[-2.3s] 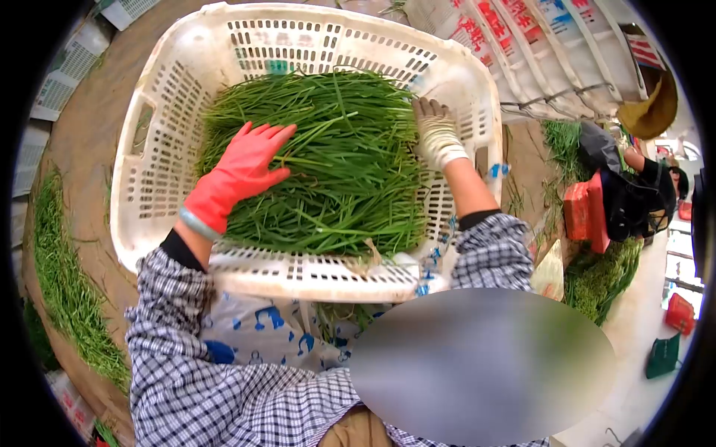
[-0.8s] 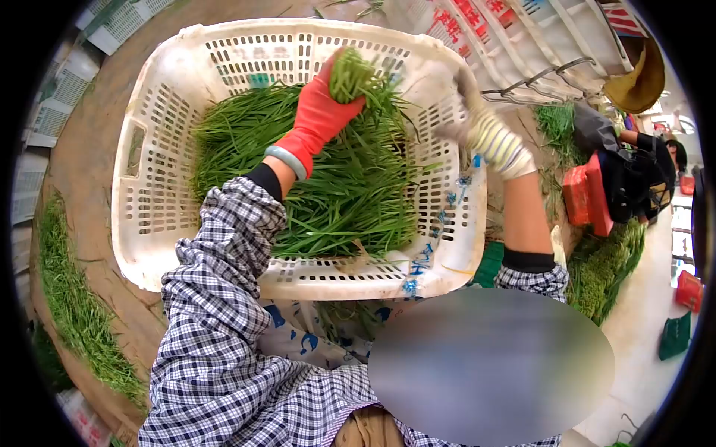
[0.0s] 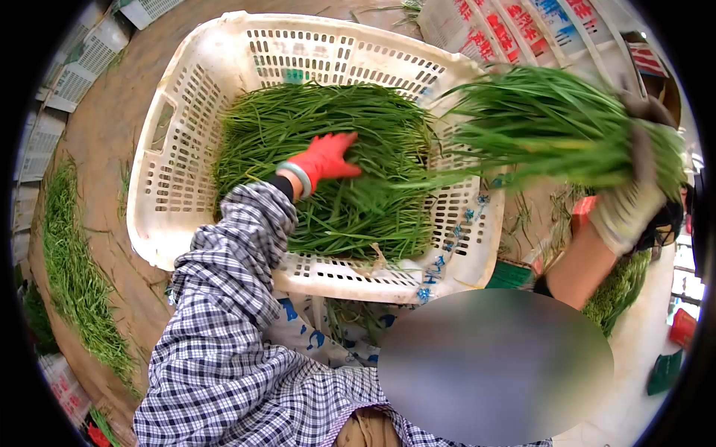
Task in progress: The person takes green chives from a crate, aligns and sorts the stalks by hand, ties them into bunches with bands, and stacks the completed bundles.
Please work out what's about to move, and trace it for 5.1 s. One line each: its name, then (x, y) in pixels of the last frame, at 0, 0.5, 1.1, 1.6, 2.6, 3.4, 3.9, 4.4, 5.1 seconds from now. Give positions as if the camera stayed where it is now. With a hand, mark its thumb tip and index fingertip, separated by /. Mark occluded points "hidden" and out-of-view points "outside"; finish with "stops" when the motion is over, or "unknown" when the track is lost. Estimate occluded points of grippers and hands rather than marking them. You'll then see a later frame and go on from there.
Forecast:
bunch of green chives: (559, 129) (406, 187) (397, 169) (499, 276) (314, 398) (275, 382) (289, 367) (303, 357) (288, 388)
left hand: (356, 162)/(351, 122) (415, 133)/(442, 150) (414, 131)/(416, 123) (416, 402)/(437, 299) outside/(324, 424) (289, 442)/(294, 412) (299, 429)/(301, 402) (302, 422)/(291, 389) (239, 410)/(247, 411)
right hand: (631, 119)/(635, 93) (503, 80)/(453, 66) (412, 118)/(426, 114) (540, 366)/(573, 297) (432, 379)/(435, 364) (420, 403)/(411, 390) (386, 430)/(394, 399) (502, 429)/(492, 422) (489, 344)/(486, 340)

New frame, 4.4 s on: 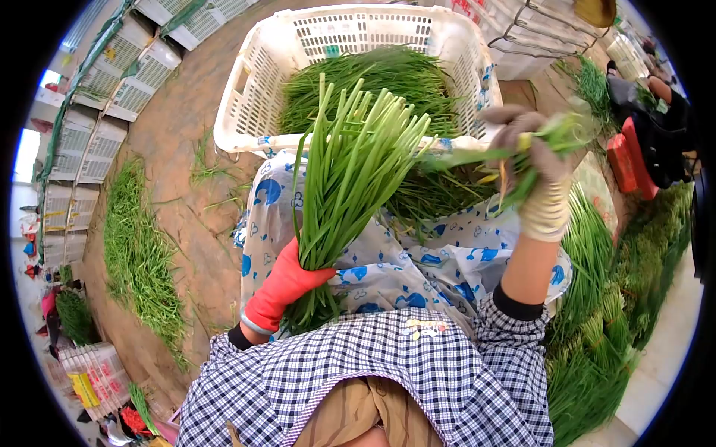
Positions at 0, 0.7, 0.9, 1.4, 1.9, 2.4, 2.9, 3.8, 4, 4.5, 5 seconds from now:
bunch of green chives: (341, 190) (321, 198) (311, 211) (321, 215) (314, 223) (322, 228) (322, 230) (324, 226) (327, 229) (319, 232) (320, 231)
left hand: (335, 273)/(328, 230) (271, 242)/(277, 197) (255, 241)/(273, 204) (265, 239)/(279, 207) (267, 240)/(284, 210) (272, 243)/(285, 219) stops
right hand: (510, 125)/(498, 126) (488, 120)/(486, 123) (466, 175)/(469, 166) (433, 164)/(418, 159) (356, 214)/(375, 198) (485, 191)/(485, 182) (383, 120)/(376, 140) (371, 206)/(381, 196) (411, 185)/(407, 188) (363, 205)/(350, 197) (382, 230)/(383, 216)

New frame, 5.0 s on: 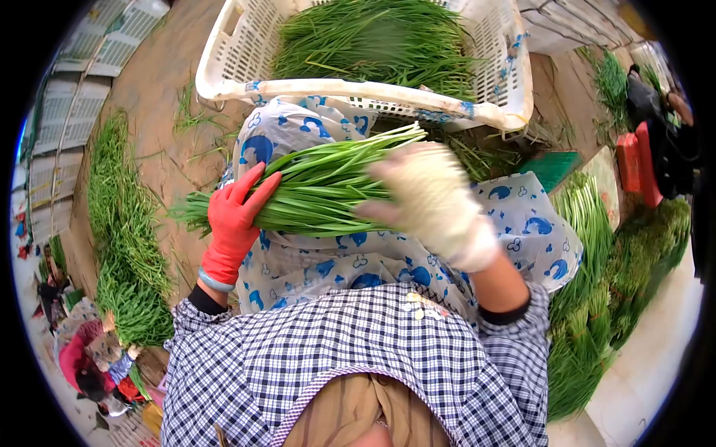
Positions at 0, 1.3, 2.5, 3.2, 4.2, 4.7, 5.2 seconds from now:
bunch of green chives: (315, 190) (316, 160) (311, 183) (312, 186) (308, 187) (318, 190) (316, 201)
left hand: (259, 204)/(277, 173) (274, 266)/(282, 217) (281, 286)/(310, 268) (282, 287)/(314, 271) (278, 286)/(307, 274) (296, 285)/(313, 252) (307, 176)/(285, 80)
right hand: (390, 197)/(392, 180) (439, 105)/(427, 89) (414, 149)/(420, 137) (420, 131)/(417, 119) (515, 131)/(512, 120) (402, 155)/(371, 124) (358, 135)/(354, 117)

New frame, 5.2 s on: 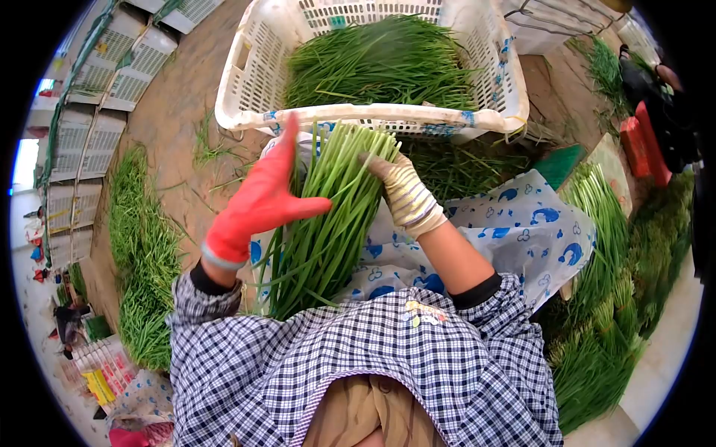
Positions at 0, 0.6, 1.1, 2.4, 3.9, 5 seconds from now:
bunch of green chives: (330, 218) (333, 218) (340, 229) (532, 202) (506, 214) (455, 207)
small bunch of green chives: hidden hidden (381, 204) (601, 185) (569, 170) (562, 229)
left hand: (319, 194)/(291, 111) (366, 166)/(359, 112) (364, 156)/(358, 106) (595, 165)/(607, 95) (549, 149)/(571, 67) (535, 104)/(525, 31)
right hand: (362, 154)/(357, 138) (373, 151)/(386, 132) (398, 147)/(391, 145) (670, 150)/(656, 131) (597, 109)/(595, 100) (585, 158)/(590, 134)

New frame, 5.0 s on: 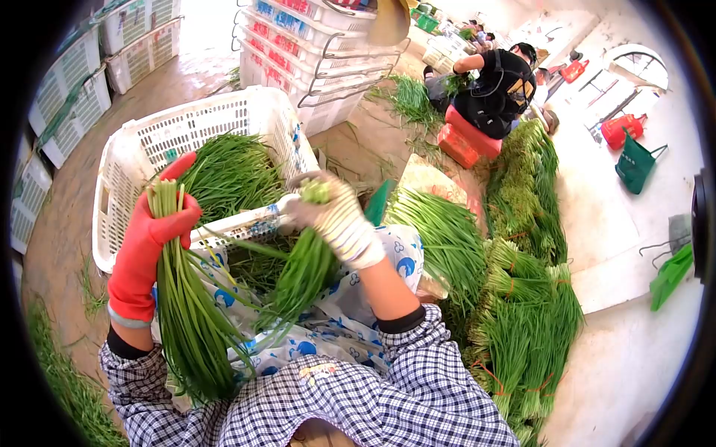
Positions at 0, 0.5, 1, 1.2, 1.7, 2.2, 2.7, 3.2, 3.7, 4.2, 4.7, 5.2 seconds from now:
bunch of green chives: (192, 302) (189, 295) (198, 296) (200, 302) (209, 302) (202, 311) (211, 306) (212, 303) (205, 307) (183, 318) (184, 317) (194, 309)
small bunch of green chives: (302, 268) (326, 247) (268, 286) (283, 272) (277, 268) (299, 244) (306, 251) (290, 257) (272, 252) (269, 273) (265, 309) (301, 221)
left hand: (198, 216)/(197, 160) (186, 196)/(187, 152) (180, 182)/(181, 156) (170, 191)/(177, 172) (200, 214)/(208, 184) (196, 227)/(205, 196) (203, 213)/(211, 204) (203, 235)/(210, 210) (177, 218)/(185, 203) (118, 239)/(127, 220) (125, 235)/(138, 218) (156, 234)/(167, 222)
right hand: (286, 209)/(286, 187) (308, 182)/(309, 170) (207, 251)/(210, 243) (221, 226)/(226, 224) (200, 226)/(203, 197) (228, 205)/(232, 200) (231, 214)/(233, 206) (209, 202)/(215, 185) (230, 180)/(233, 179) (205, 310)/(201, 299) (196, 303)/(200, 292) (208, 255)/(204, 241)

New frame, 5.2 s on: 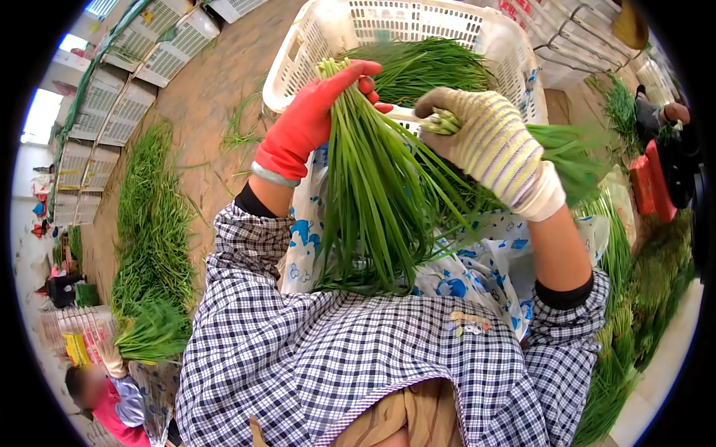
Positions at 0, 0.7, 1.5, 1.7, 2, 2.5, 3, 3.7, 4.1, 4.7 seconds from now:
bunch of green chives: (369, 179) (384, 198) (393, 178) (419, 184) (491, 173) (666, 156) (507, 253) (623, 259) (625, 268) (621, 260)
small bunch of green chives: (554, 156) (458, 211) (533, 165) (519, 180) (551, 223) hidden (629, 250) hidden hidden hidden
pile of aligned green chives: (610, 240) (610, 240) (610, 240) (610, 240) (610, 240) (610, 240) (610, 240) (643, 269) (643, 272) (661, 262)
left hand: (366, 77)/(381, 74) (396, 131)/(411, 81) (388, 73)/(403, 71) (414, 32)/(424, 32) (511, 29)/outside (647, 100)/(655, 98) (542, 327)/(552, 306) (611, 237)/(624, 210) (601, 245)/(625, 223) (599, 238)/(624, 223)
right hand: (426, 129)/(428, 112) (393, 145)/(406, 134) (481, 85)/(476, 71) (475, 67)/(481, 58) (564, 59)/(562, 51) unknown

